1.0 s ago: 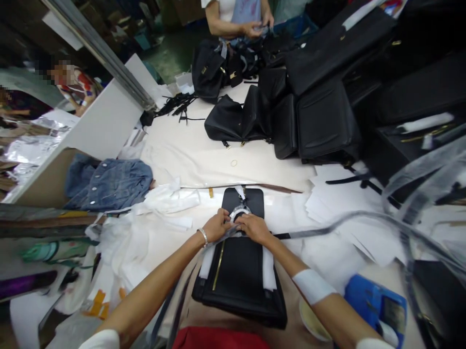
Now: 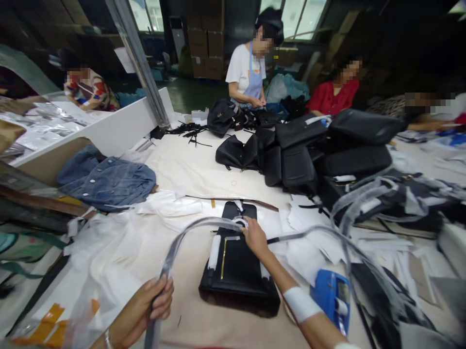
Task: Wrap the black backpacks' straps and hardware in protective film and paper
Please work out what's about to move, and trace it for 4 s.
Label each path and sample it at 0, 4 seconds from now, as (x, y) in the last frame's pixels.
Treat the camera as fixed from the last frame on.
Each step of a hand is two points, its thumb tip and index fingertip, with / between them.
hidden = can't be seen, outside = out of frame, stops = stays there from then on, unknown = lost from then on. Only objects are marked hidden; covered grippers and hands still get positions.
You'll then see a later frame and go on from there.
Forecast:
black backpack with gold zipper: (297, 169) (304, 177)
left hand: (172, 279)/(171, 296) (309, 170)/(300, 174)

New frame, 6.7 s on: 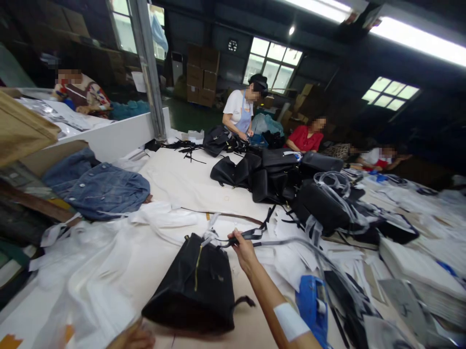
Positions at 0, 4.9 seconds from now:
black backpack with gold zipper: (195, 286) (231, 313)
left hand: (143, 304)/(149, 319) (177, 323)/(182, 330)

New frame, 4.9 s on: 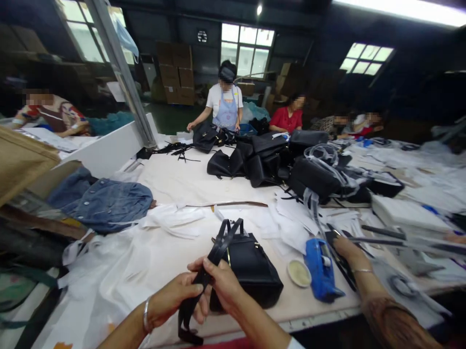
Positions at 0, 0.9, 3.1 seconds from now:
black backpack with gold zipper: (248, 269) (246, 264) (224, 252)
left hand: (205, 288)/(211, 294) (212, 260)/(210, 265) (141, 261)/(144, 262)

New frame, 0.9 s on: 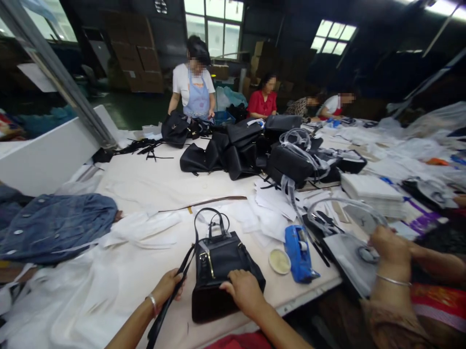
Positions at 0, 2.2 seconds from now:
black backpack with gold zipper: (224, 273) (199, 264)
left hand: (189, 273)/(187, 279) (102, 292)/(109, 290)
right hand: (224, 287)/(231, 286) (101, 323)/(110, 318)

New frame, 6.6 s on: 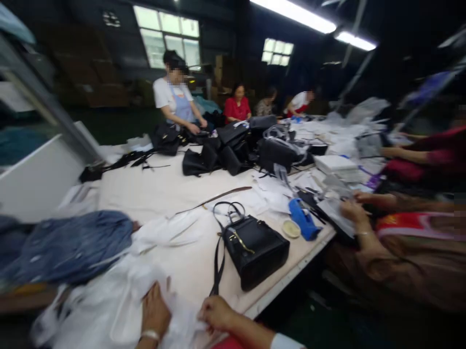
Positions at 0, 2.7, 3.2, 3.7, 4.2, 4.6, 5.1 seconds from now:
clear protective film sleeve: (182, 318) (199, 305) (193, 299) (192, 306) (189, 306) (189, 301) (186, 302)
left hand: (165, 297)/(170, 278) (200, 297)/(198, 299) (190, 293)/(192, 296) (186, 307)/(183, 310) (184, 296)/(183, 309) (182, 293)/(186, 291) (184, 287)/(187, 293)
right hand: (197, 318)/(203, 319) (204, 288)/(207, 294) (198, 299)/(201, 299) (201, 288)/(206, 295) (201, 288)/(205, 297) (199, 281)/(204, 291) (195, 296)/(200, 300)

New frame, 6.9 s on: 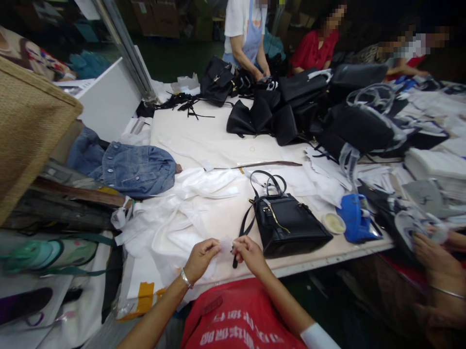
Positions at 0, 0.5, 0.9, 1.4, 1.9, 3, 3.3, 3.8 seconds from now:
clear protective film sleeve: (226, 248) (220, 248) (221, 247) (228, 241) (228, 236) (242, 217) (242, 217) (219, 241)
left hand: (220, 248)/(221, 254) (216, 248)/(218, 253) (218, 247)/(220, 251) (225, 244)/(225, 247) (224, 240)/(222, 246) (239, 218)/(237, 223) (240, 216)/(238, 222) (214, 195)/(210, 189)
right hand: (237, 244)/(237, 248) (236, 249)/(243, 253) (246, 231)/(250, 236) (239, 233)/(243, 239) (240, 222)/(242, 227) (251, 209)/(250, 213) (247, 213)/(245, 217) (239, 229)/(241, 230)

